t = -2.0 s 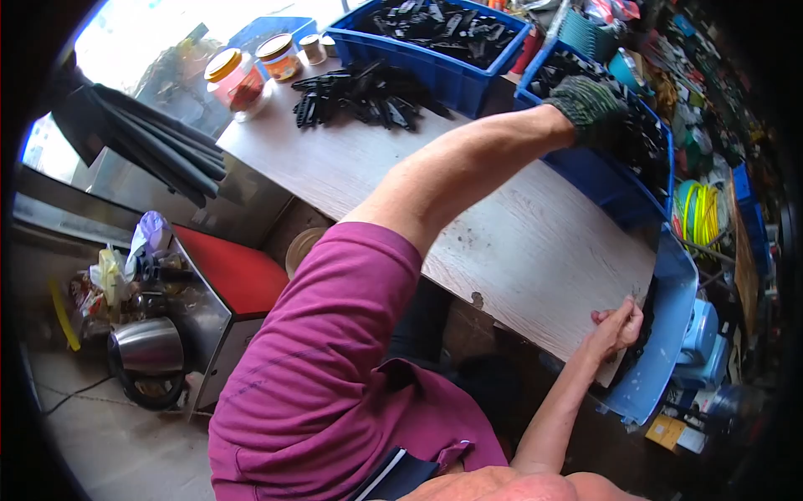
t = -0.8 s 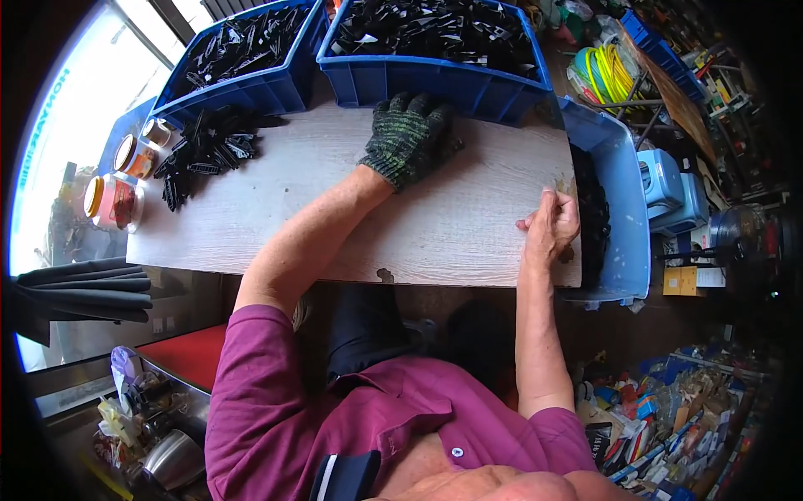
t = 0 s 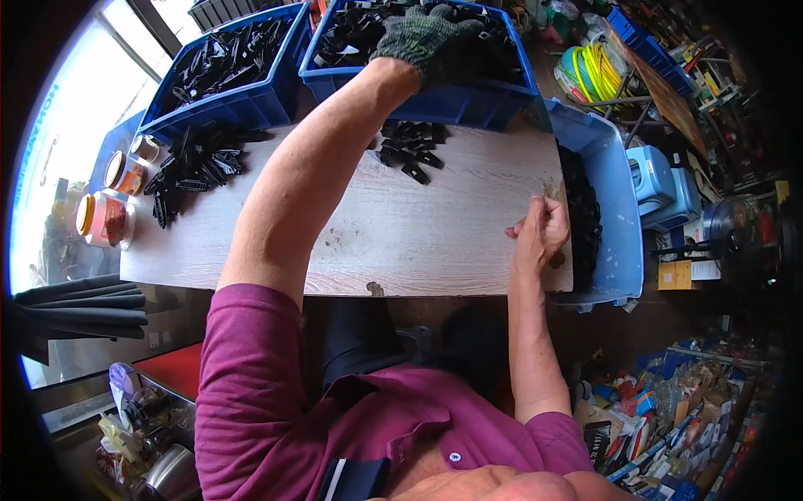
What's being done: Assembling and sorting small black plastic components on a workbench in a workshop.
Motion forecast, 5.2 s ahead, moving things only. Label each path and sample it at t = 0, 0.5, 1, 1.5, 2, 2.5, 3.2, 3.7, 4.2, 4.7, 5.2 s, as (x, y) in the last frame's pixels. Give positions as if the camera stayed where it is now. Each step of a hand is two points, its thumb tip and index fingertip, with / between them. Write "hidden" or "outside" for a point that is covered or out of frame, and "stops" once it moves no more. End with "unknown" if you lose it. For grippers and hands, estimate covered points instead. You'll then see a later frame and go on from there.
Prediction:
handful of black plastic clips: hidden hidden (457, 54) (445, 45) (439, 138) (415, 145) stops
left hand: (483, 62)/(481, 23) (464, 45)/(455, 28) (471, 38)/(460, 27) (458, 21)/(443, 17) (440, 136)/(442, 95) (450, 145)/(454, 131) (488, 185)/(494, 172) (423, 36)/(393, 7) (414, 35)/(405, 14) (409, 38)/(406, 24) (423, 31)/(415, 23)
right hand: (537, 196)/(531, 205) (538, 195)/(534, 203) (537, 196)/(533, 203) (536, 193)/(532, 203) (537, 195)/(533, 205) (540, 195)/(537, 200) (564, 197)/(540, 205) (557, 198)/(537, 207) (553, 195)/(537, 203) stops

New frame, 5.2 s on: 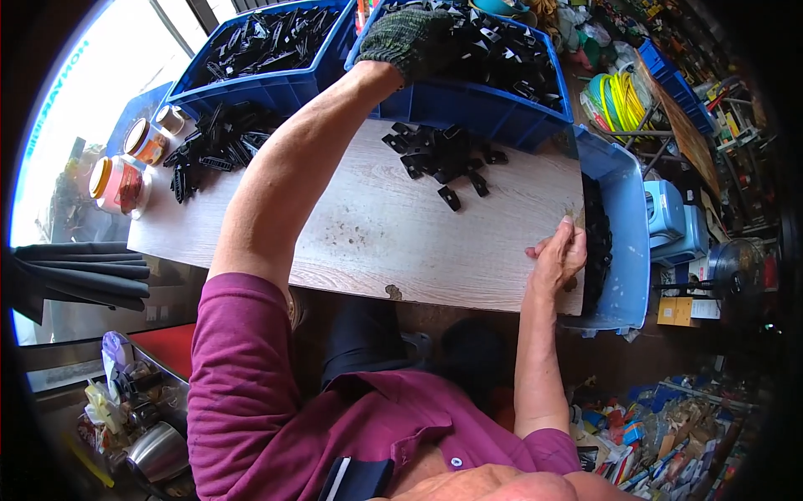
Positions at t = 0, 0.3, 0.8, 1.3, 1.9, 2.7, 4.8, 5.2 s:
handful of black plastic clips: (442, 55) (441, 45) (461, 169) (433, 155) (433, 155) (433, 155) hidden hidden
left hand: (466, 42)/(458, 33) (457, 32)/(443, 30) (467, 172)/(484, 133) (472, 160)/(478, 128) (425, 17)/(417, 4) (449, 29)/(438, 23) (460, 209)/(475, 193) (459, 198)/(474, 181)

